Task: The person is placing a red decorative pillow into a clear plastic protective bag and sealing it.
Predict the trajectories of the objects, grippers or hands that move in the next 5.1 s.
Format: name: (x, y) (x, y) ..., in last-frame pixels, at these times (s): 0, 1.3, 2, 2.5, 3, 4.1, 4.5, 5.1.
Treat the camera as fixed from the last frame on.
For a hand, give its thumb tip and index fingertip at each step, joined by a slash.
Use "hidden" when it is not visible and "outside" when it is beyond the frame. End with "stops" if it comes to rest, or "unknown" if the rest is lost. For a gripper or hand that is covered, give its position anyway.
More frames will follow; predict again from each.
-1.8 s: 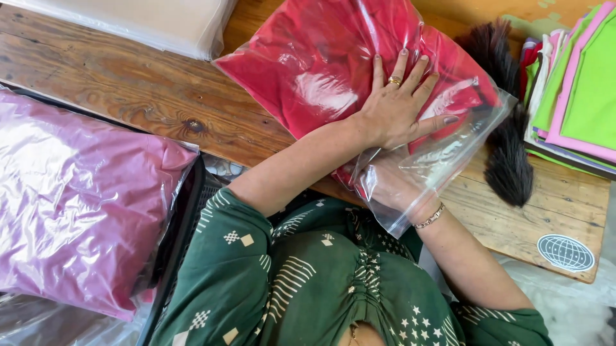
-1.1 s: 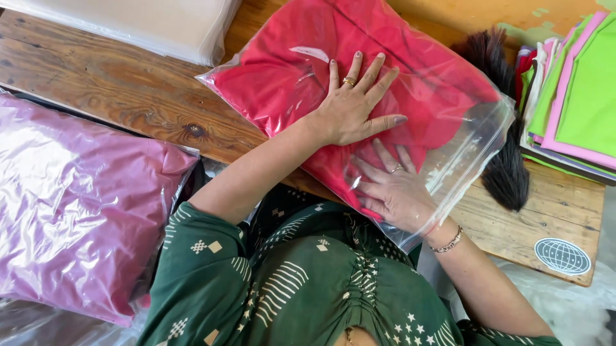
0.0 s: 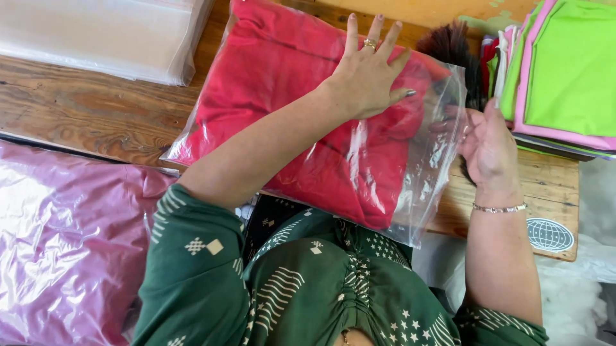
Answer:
red pillow: (313, 115) (309, 110) (313, 105) (313, 105) (315, 110) (311, 119) (324, 110) (325, 106)
clear plastic zip bag: (325, 118) (323, 114) (329, 110) (329, 110) (327, 113) (317, 121) (337, 112) (337, 108)
left hand: (415, 92)/(409, 48) (414, 95)/(413, 55) (410, 73)/(393, 38) (408, 62)/(398, 33) (409, 57)/(399, 31) (376, 86)/(359, 38) (353, 67)/(326, 26) (353, 72)/(325, 32)
right hand: (495, 99)/(445, 108) (440, 71)/(444, 65) (435, 73)/(428, 64) (451, 72)/(459, 64) (431, 80)/(435, 69) (372, 85)/(382, 113) (434, 68)/(447, 94) (416, 86)/(418, 88)

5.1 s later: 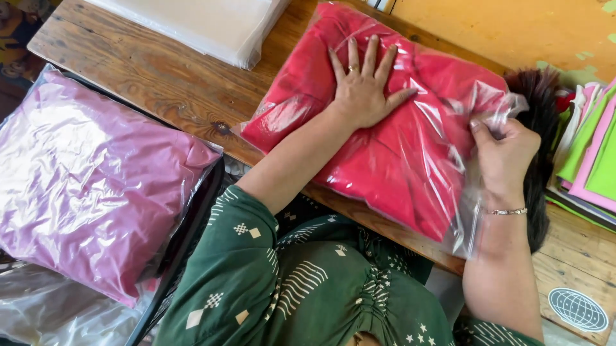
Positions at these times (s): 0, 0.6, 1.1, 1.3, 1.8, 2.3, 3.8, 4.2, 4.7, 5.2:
red pillow: (375, 120) (378, 117) (375, 121) (373, 123) (373, 124) (370, 124) (361, 123) stops
clear plastic zip bag: (387, 125) (390, 123) (389, 129) (387, 130) (385, 132) (387, 133) (371, 130) stops
left hand: (416, 94)/(397, 48) (417, 94)/(393, 49) (401, 118)/(391, 64) (437, 133)/(446, 73) (456, 156)/(468, 114) (459, 149)/(462, 110) (518, 114)/(504, 113) (495, 103)/(488, 91) (526, 106)/(516, 106) (530, 104)/(524, 106)
right hand: (474, 122)/(475, 125) (477, 124)/(479, 119) (494, 132)/(501, 124) (491, 130)/(494, 122) (490, 132)/(495, 123) (498, 131)/(504, 121) (524, 116)/(534, 117) (528, 112)/(541, 115) (522, 118)/(543, 114) (512, 119)/(518, 118)

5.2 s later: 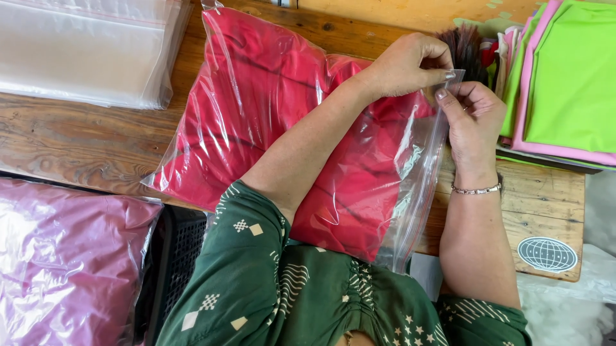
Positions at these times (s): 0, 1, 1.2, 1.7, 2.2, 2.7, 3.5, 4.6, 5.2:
left hand: (449, 76)/(445, 80) (436, 98)/(450, 70) (436, 95)/(449, 75) (440, 73)/(435, 74) (439, 60)/(433, 62) (426, 85)/(425, 80) (419, 83)/(407, 66) (426, 92)/(422, 87) (425, 93)/(410, 80)
right hand: (439, 94)/(444, 92) (448, 88)/(452, 84) (449, 86)/(453, 89) (434, 97)/(436, 110) (431, 104)/(434, 115) (422, 108)/(419, 110) (414, 118)/(411, 122) (424, 102)/(424, 103) (427, 99)/(429, 103)

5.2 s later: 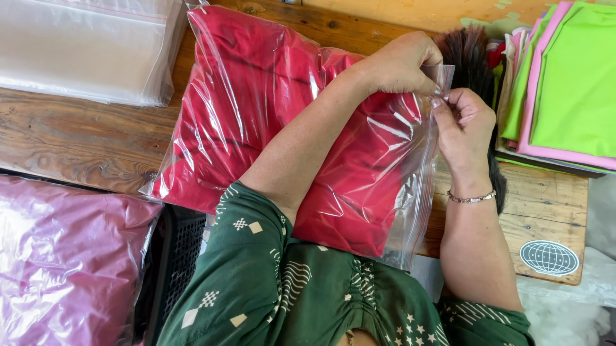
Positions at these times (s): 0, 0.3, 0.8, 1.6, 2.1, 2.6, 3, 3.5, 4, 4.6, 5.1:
red pillow: (289, 130) (290, 130) (291, 130) (287, 129) (303, 131) (306, 144) (304, 137) (300, 137) (295, 151) (299, 136) (304, 125)
clear plastic zip bag: (303, 133) (305, 133) (306, 134) (300, 133) (315, 134) (318, 147) (316, 140) (313, 139) (305, 152) (312, 137) (317, 127)
left hand: (432, 94)/(417, 81) (431, 81)/(417, 71) (463, 38)/(457, 29) (408, 135)/(409, 96) (377, 85)/(378, 48) (318, 124)/(307, 71) (321, 135)/(311, 85) (315, 123)/(306, 80) (282, 95)/(273, 68) (307, 82)/(301, 46) (308, 79)/(301, 42)
right hand: (434, 100)/(436, 104) (430, 106)/(429, 108) (435, 101)/(434, 113) (418, 106)/(423, 126) (439, 109)/(437, 111) (343, 179)/(372, 122) (319, 174)/(340, 126) (319, 170)/(341, 123) (328, 146)/(351, 98) (303, 91)/(332, 55) (304, 88)/(331, 49)

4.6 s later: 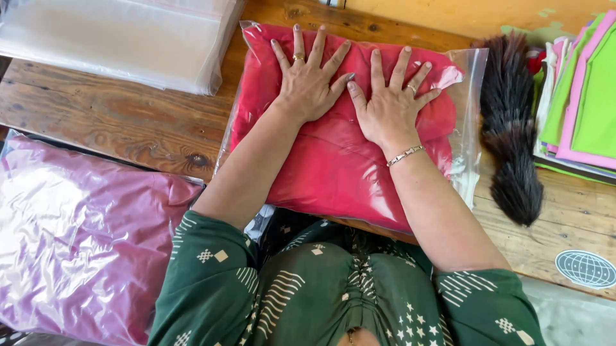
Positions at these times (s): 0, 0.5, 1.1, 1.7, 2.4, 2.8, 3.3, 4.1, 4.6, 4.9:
left hand: (352, 75)/(347, 42) (353, 72)/(347, 39) (352, 69)/(346, 36) (356, 68)/(346, 31) (468, 117)/(480, 92) (458, 122)/(469, 94) (459, 126)/(466, 97) stops
right hand: (349, 83)/(377, 50) (349, 80)/(376, 46) (350, 76)/(376, 43) (366, 165)/(388, 124) (370, 165)/(389, 133) (483, 151)/(484, 150) (471, 140)/(474, 142) (468, 138)/(483, 126) (466, 134)/(468, 132) (464, 130)/(466, 129)

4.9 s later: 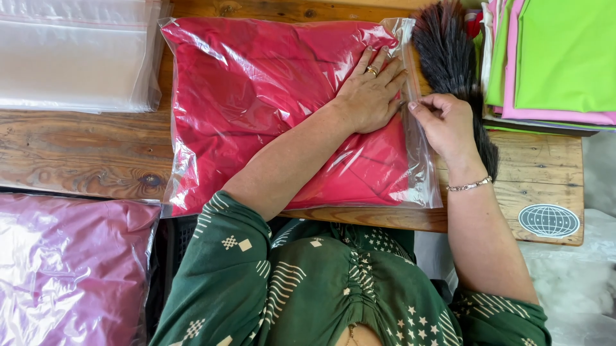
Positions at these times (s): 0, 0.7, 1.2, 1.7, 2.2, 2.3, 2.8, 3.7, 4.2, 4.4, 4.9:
left hand: (405, 101)/(408, 72) (404, 98)/(409, 60) (406, 98)/(409, 59) (406, 98)/(413, 54) stops
right hand: (412, 105)/(414, 103) (415, 105)/(426, 94) (409, 75)/(411, 72) (410, 81)/(417, 59) (412, 83)/(412, 72) (412, 83)/(408, 71) (411, 68)/(410, 66) (410, 68)/(410, 74) (416, 69)/(412, 70) (412, 63)/(408, 62) (411, 59)/(411, 62)

